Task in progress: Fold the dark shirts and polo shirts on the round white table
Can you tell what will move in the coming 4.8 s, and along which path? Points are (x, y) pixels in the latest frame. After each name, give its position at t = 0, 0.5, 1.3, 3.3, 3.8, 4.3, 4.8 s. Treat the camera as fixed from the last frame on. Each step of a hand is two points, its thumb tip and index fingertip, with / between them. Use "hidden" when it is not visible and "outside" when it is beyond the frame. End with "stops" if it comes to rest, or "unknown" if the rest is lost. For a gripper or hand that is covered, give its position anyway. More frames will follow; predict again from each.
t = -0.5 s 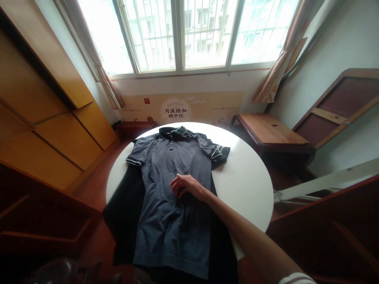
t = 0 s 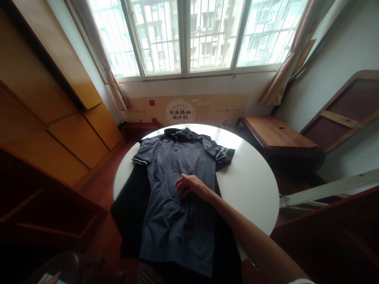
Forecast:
grey-blue polo shirt: (181, 189) (181, 189) (181, 189) (162, 185) (163, 185) (161, 175) (160, 165)
black shirt pile: (130, 209) (130, 209) (130, 209) (130, 209) (193, 218) (186, 212) (173, 228)
right hand: (182, 174)/(177, 186) (182, 175)/(177, 185) (197, 173)/(196, 162) (194, 171)/(200, 175) (186, 148)/(187, 144) (188, 134)/(193, 126) (216, 180)/(213, 168)

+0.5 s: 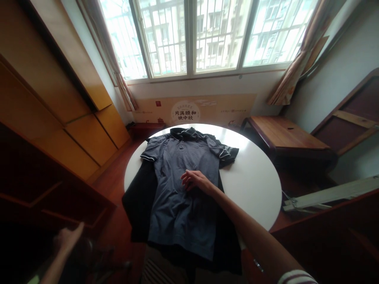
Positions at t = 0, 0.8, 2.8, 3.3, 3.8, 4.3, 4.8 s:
grey-blue polo shirt: (184, 185) (184, 185) (168, 180) (169, 181) (166, 172) (166, 162) (166, 162)
black shirt pile: (139, 201) (139, 201) (139, 201) (196, 211) (189, 206) (178, 218) (178, 218)
right hand: (186, 171)/(182, 180) (200, 170)/(200, 160) (198, 167)/(203, 172) (191, 147)/(192, 143) (192, 134)/(198, 126) (219, 176)/(216, 166) (217, 196)/(216, 168)

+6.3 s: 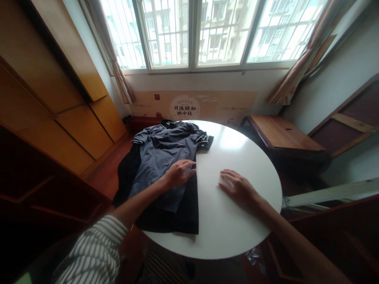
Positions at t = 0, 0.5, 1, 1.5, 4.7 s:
grey-blue polo shirt: (166, 160) (166, 160) (155, 114) (167, 131) (204, 192)
black shirt pile: (178, 219) (175, 218) (150, 143) (142, 141) (165, 126)
left hand: (193, 171)/(195, 163) (151, 165)/(149, 153) (129, 95)/(119, 83) (165, 153)/(160, 139) (164, 131)/(164, 129)
right hand: (220, 184)/(218, 175) (185, 160)/(185, 145) (184, 94)/(186, 91) (173, 148)/(176, 134) (246, 137)/(243, 134)

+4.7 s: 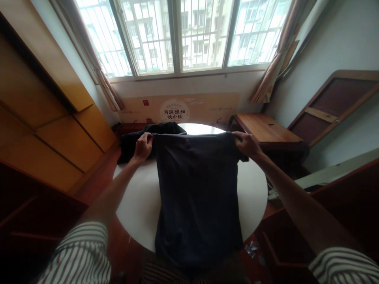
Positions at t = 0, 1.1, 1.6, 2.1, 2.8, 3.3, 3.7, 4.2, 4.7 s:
grey-blue polo shirt: (197, 193) (203, 188) (205, 189) (204, 191) (196, 176) (187, 178) (185, 189) stops
left hand: (154, 137)/(153, 135) (155, 141)/(155, 136) (172, 140)/(171, 136) (156, 146)/(156, 149) (182, 189)/(181, 185) (155, 221)/(163, 218) (134, 242)/(144, 242) (139, 249)/(146, 247) (154, 140)/(156, 138)
right hand: (231, 137)/(229, 133) (208, 150)/(207, 150) (203, 140)/(205, 137) (201, 151)/(200, 147) (212, 173)/(213, 173) (231, 228)/(221, 229) (216, 234)/(219, 224) (219, 181)/(218, 175) (217, 150)/(219, 147)

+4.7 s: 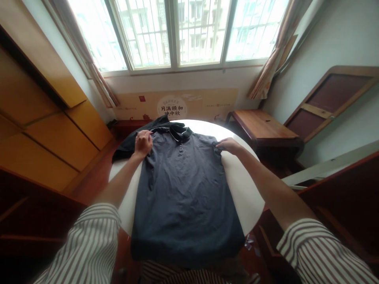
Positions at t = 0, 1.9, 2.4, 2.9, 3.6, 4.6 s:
left hand: (151, 137)/(153, 134) (131, 132)/(129, 132) (179, 163)/(180, 156) (141, 172)/(140, 168) (146, 218)/(144, 218) (151, 142)/(152, 144)
right hand: (215, 147)/(217, 144) (229, 145)/(231, 146) (187, 159)/(188, 150) (212, 171)/(216, 162) (225, 223)/(228, 223) (211, 144)/(210, 146)

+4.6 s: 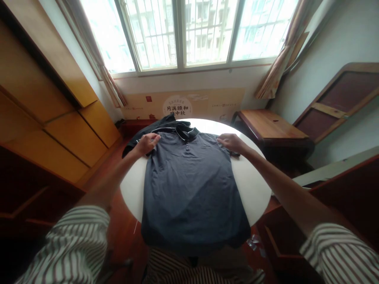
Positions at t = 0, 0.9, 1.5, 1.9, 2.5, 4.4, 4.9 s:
grey-blue polo shirt: (191, 183) (189, 184) (190, 180) (191, 174) (192, 176) (189, 178) (189, 179)
left hand: (160, 138)/(160, 141) (164, 130)/(161, 132) (168, 126)/(169, 125) (177, 211)/(185, 192) (167, 236)/(171, 228) (117, 234)/(120, 239) (132, 214)/(126, 221)
right hand: (217, 141)/(216, 143) (196, 135)/(200, 135) (197, 133)/(198, 128) (207, 214)/(199, 191) (227, 233)/(215, 229) (271, 237)/(247, 224) unknown

